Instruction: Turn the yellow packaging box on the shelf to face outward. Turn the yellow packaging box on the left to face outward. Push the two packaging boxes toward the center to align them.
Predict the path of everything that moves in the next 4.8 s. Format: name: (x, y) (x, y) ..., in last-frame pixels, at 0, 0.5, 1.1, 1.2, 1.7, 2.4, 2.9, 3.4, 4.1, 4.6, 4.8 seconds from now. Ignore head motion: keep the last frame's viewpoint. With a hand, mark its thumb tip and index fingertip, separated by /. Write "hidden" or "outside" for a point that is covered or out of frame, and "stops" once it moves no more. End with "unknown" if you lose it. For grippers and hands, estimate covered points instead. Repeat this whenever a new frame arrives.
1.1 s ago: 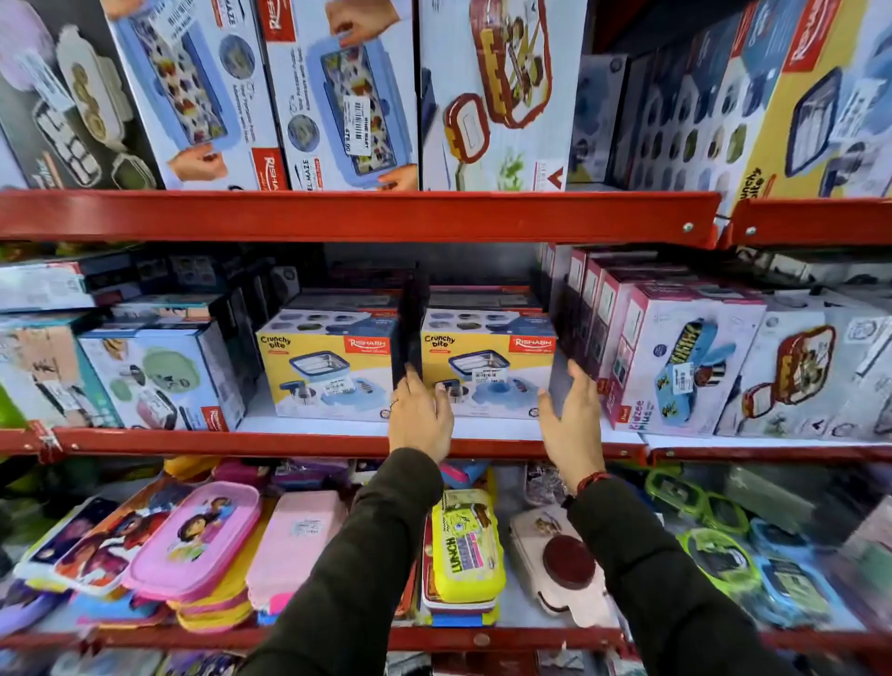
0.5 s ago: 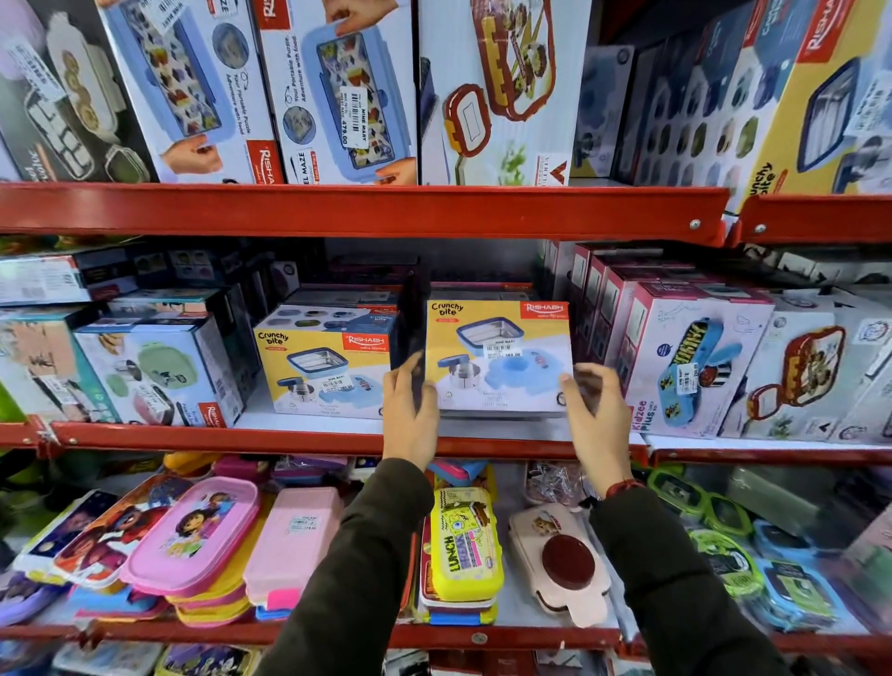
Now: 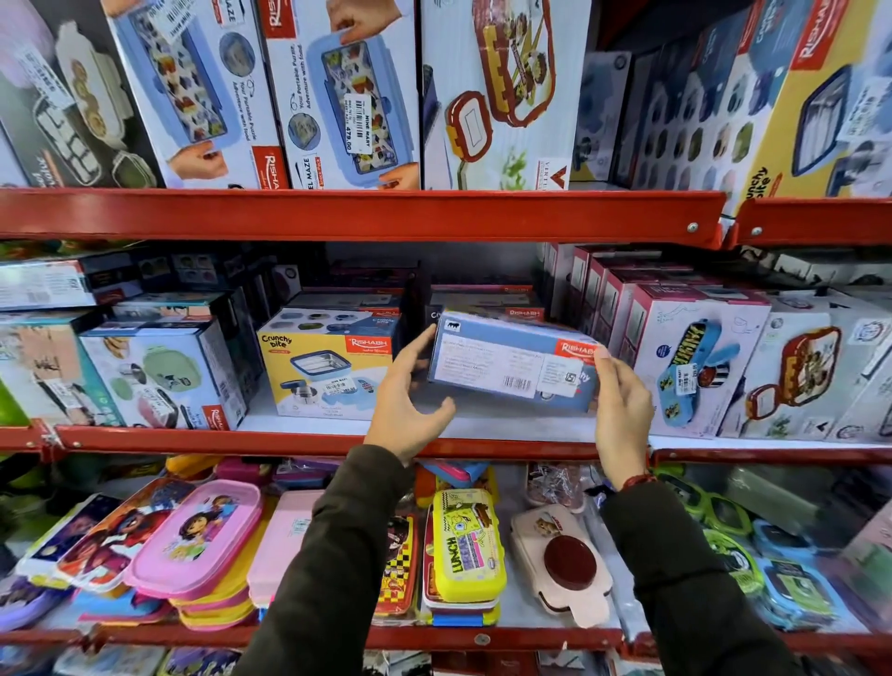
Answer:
yellow and navy Crunchy Bite box: (514, 362) (495, 359) (485, 368) stops
yellow and navy Crunchy Bite box: (330, 365) (330, 365) (330, 365) (330, 365) (330, 365) (314, 363) (307, 363) (324, 373) (316, 382) stops
left hand: (450, 397)/(437, 331) (432, 358)/(419, 331) (436, 372)/(415, 345) (427, 379)/(405, 354) (296, 381)/(274, 353) (240, 381)/(229, 351) (235, 391)/(221, 347) (251, 363)/(248, 349) (214, 369)/(243, 360) (240, 388)/(232, 368) (240, 403)/(230, 374)
right hand: (603, 355)/(584, 360) (551, 391)/(564, 359) (540, 409)/(556, 367) (541, 410)/(564, 368) (401, 413)/(404, 382) (380, 387)/(389, 362) (370, 394)/(382, 350) (379, 389)/(392, 353) (368, 407)/(383, 368) (368, 414)/(385, 373) (438, 409)/(446, 366)

